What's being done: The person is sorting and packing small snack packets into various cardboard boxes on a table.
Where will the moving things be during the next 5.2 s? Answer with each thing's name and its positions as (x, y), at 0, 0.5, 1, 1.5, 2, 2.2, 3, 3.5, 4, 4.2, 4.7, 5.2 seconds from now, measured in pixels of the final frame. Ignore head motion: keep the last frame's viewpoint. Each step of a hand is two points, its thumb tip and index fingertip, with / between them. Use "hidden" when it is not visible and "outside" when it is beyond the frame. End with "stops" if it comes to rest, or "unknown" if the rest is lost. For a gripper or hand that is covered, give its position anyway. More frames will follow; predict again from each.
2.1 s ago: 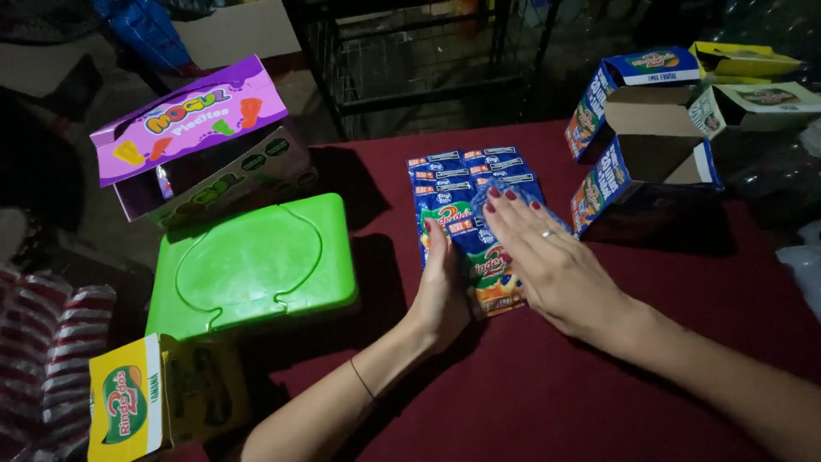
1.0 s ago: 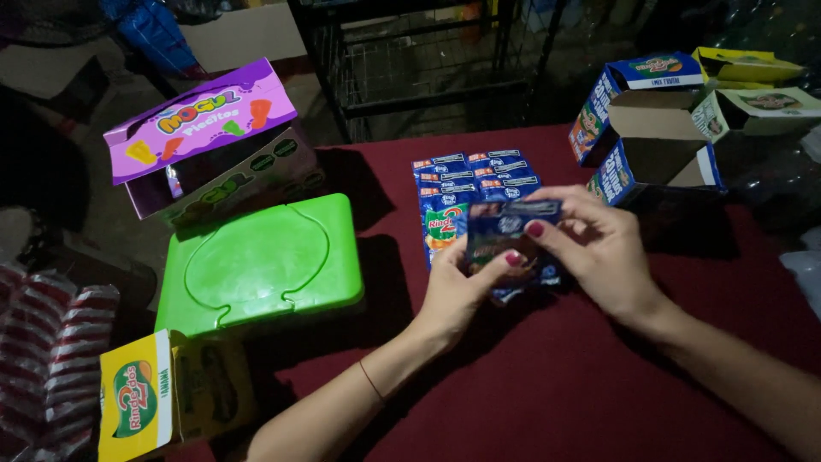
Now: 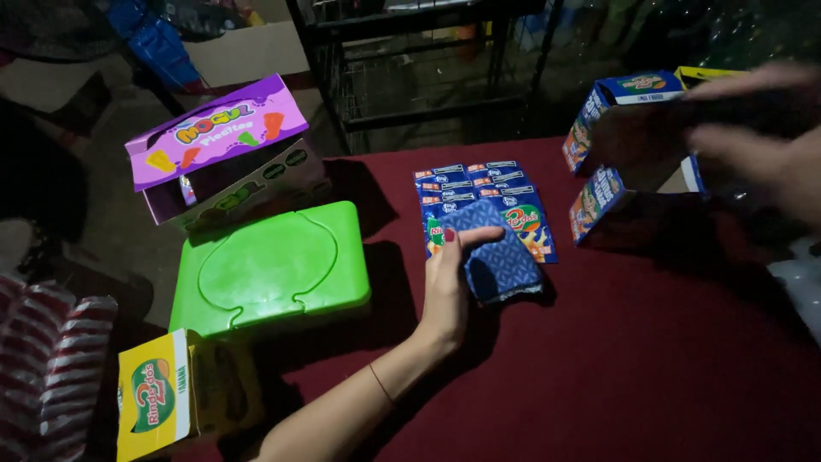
blue patterned cloth: (498, 254) (498, 258) (499, 259) (498, 259) (501, 259) (500, 257) (499, 255) (482, 245) (497, 213) (502, 210) (508, 192) (513, 171)
blue Rinde 2 packet: (667, 128) (709, 131) hidden hidden hidden hidden hidden hidden hidden hidden hidden hidden
blue Rinde 2 packet: (521, 225) (521, 225) (521, 225) (521, 225) (521, 225) (521, 225) (521, 225) (521, 225) (521, 225) (521, 225) (469, 240) (475, 225)
left hand: (448, 230)/(500, 235) (455, 233)/(507, 244) (452, 232)/(509, 244) (452, 231)/(509, 243) (454, 231)/(510, 242) (452, 231)/(509, 243) (473, 236)/(504, 232) (472, 247)/(486, 225) (477, 242)/(456, 206) (477, 239)/(461, 204) (473, 241)/(469, 221) (489, 238)/(494, 269)
right hand: (679, 143)/(669, 119) (712, 146)/(680, 125) (643, 181)/(628, 171) (678, 166)/(649, 149) (622, 185)/(622, 192) (619, 224)/(634, 210) (629, 209)/(636, 175) (496, 276)/(507, 269) (493, 282)/(503, 227) (496, 275)/(506, 229) (526, 240)/(522, 217) (545, 214)/(517, 212)

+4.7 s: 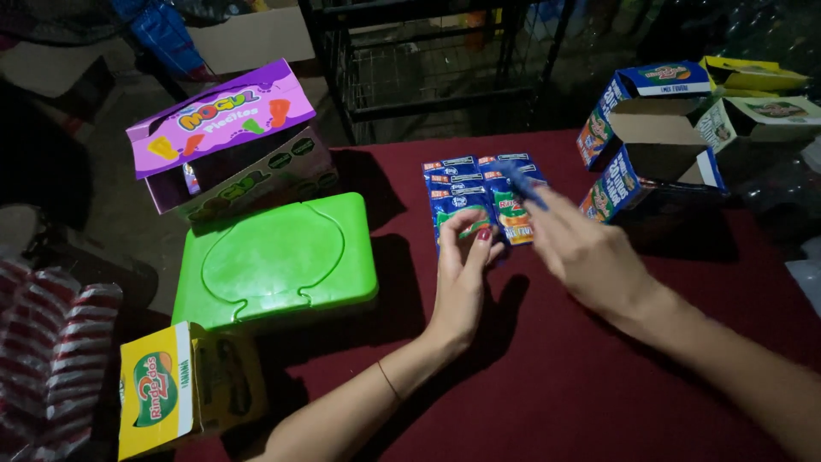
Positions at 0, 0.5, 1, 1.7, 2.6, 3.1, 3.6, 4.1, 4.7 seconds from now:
blue patterned cloth: (521, 185) (527, 164) (528, 214) (496, 239) (516, 222) (496, 242) (505, 212) (517, 207) (501, 236)
blue Rinde 2 packet: (485, 236) (493, 221) (461, 219) (453, 218) (452, 222) (461, 219) (472, 219) (487, 221) (507, 232)
left hand: (483, 235)/(479, 215) (499, 232)/(503, 264) (460, 224)/(481, 217) (439, 219)/(473, 216) (429, 220)/(466, 209) (442, 220)/(481, 227) (451, 221)/(489, 213) (443, 214)/(490, 204) (440, 219)/(511, 226)
right hand: (538, 236)/(534, 211) (560, 209)/(530, 206) (533, 231)/(540, 206) (517, 294)/(472, 272) (531, 261)/(494, 244) (512, 300)/(470, 275) (525, 267)/(491, 231) (530, 257)/(493, 224) (508, 293)/(473, 261)

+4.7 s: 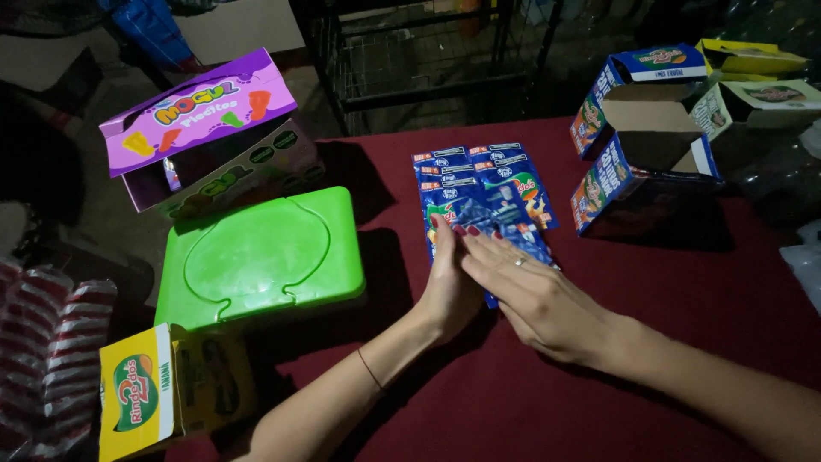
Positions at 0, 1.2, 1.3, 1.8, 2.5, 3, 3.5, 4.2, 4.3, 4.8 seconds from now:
blue patterned cloth: (494, 231) (509, 193) (484, 215) (524, 256) (536, 215) (484, 251) (499, 236) (487, 249) (485, 241) (500, 243)
blue Rinde 2 packet: (494, 231) (483, 236) (470, 235) (493, 220) (448, 220) (441, 216) (435, 217) (447, 210) (448, 211) (465, 210)
left hand: (432, 215)/(505, 220) (436, 213)/(478, 198) (437, 219)/(480, 198) (486, 234)/(433, 182) (422, 212)/(450, 201) (413, 215)/(440, 208) (411, 213)/(434, 200) (423, 214)/(454, 206) (424, 212)/(456, 204) (433, 217)/(485, 218)
right hand: (501, 288)/(465, 257) (540, 235)/(514, 187) (518, 256)/(492, 209) (520, 235)/(508, 207) (540, 217)/(529, 187) (497, 288)/(467, 278) (511, 275)/(476, 255) (494, 294)/(459, 270) (497, 289)/(462, 261) (496, 290)/(461, 259)

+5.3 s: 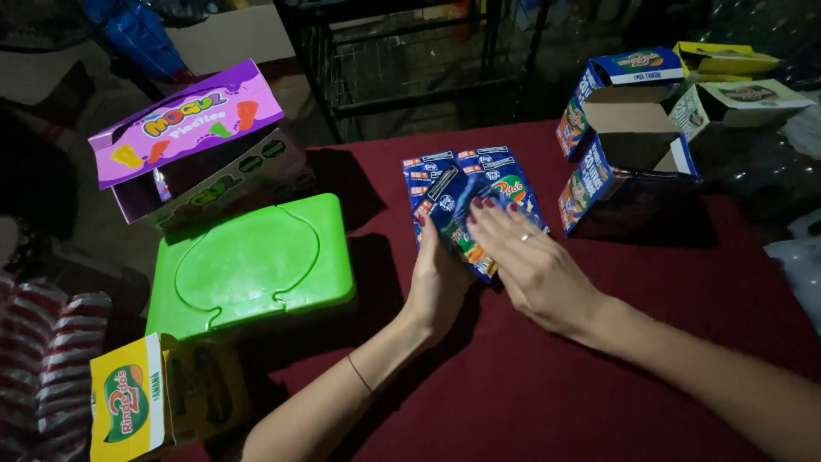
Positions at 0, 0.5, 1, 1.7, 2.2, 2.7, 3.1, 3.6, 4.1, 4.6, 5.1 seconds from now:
blue patterned cloth: (480, 203) (493, 195) (484, 223) (502, 187) (537, 252) (503, 282) (482, 252) (485, 248) (489, 250) stops
blue Rinde 2 packet: (464, 225) (476, 244) (485, 253) (489, 254) (492, 252) (521, 218) (520, 217) (596, 174) (673, 117) hidden hidden
left hand: (422, 215)/(472, 197) (428, 221)/(481, 212) (416, 217)/(487, 214) (472, 230)/(481, 222) (469, 227)/(483, 227) (507, 257)/(510, 239) (488, 243)/(493, 237) (460, 224)/(498, 233) (460, 223)/(505, 239) (452, 221)/(508, 238) (463, 224)/(507, 236)
right hand: (501, 258)/(472, 222) (504, 249)/(474, 209) (493, 279)/(453, 245) (527, 231)/(500, 182) (513, 225)/(500, 213) (542, 192)/(534, 186) (549, 225)/(531, 199) (618, 200)/(606, 171) (692, 133)/(672, 97) (620, 213)/(613, 163) (626, 210)/(640, 194)

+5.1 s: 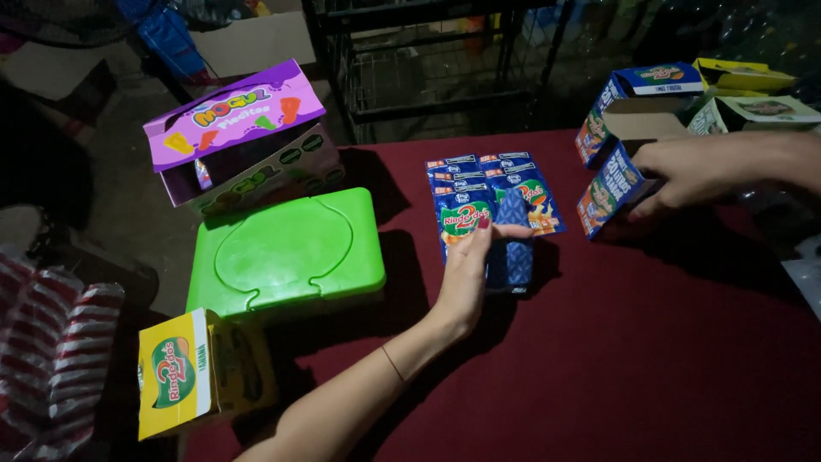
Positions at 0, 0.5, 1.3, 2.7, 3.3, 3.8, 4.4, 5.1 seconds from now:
blue patterned cloth: (511, 249) (491, 233) (488, 193) (537, 183) (484, 244) (486, 246) (492, 235) (491, 218)
blue Rinde 2 packet: (463, 219) (463, 219) (474, 220) (452, 215) (459, 219) (471, 211) (480, 210) (493, 227)
left hand: (484, 222)/(526, 236) (482, 241)/(485, 219) (470, 221)/(432, 191) (428, 216)/(448, 204) (430, 216)/(463, 211) (433, 218)/(465, 216) (436, 214)/(490, 221) (426, 212)/(493, 210)
right hand: (641, 218)/(654, 203) (519, 245)/(540, 226) (492, 265)/(487, 211) (543, 201)/(552, 176) (506, 290)/(474, 271) (500, 293)/(469, 268) (501, 284)/(469, 253) (503, 282)/(470, 244)

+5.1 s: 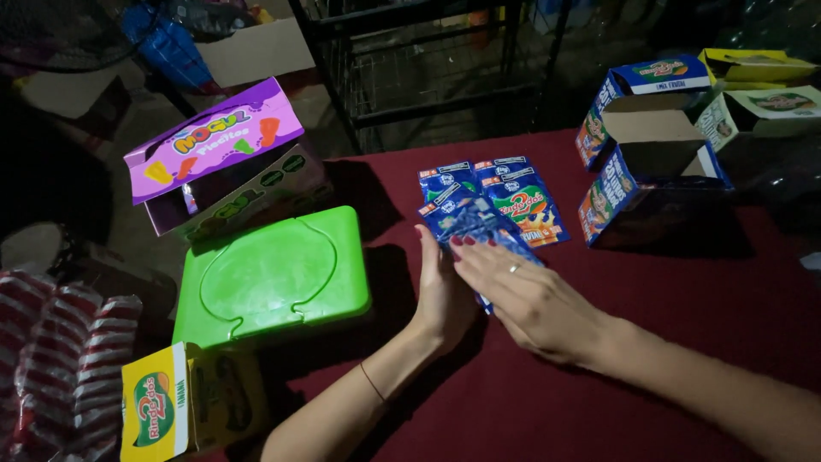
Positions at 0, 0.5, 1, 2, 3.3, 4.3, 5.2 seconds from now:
blue patterned cloth: (482, 231) (495, 205) (500, 261) (562, 239) (478, 252) (484, 233) (481, 226)
blue Rinde 2 packet: (480, 244) (495, 263) (473, 234) (488, 224) (448, 222) (467, 220) (504, 244)
left hand: (415, 226)/(488, 220) (425, 224)/(498, 215) (452, 256)/(476, 214) (497, 251)/(490, 226) (439, 227)/(465, 220) (423, 224)/(487, 211) (430, 225)/(505, 224)
right hand: (498, 297)/(461, 259) (517, 254)/(483, 211) (486, 297)/(486, 227) (533, 227)/(525, 207) (501, 303)/(469, 281) (505, 287)/(475, 249) (485, 294)/(464, 246)

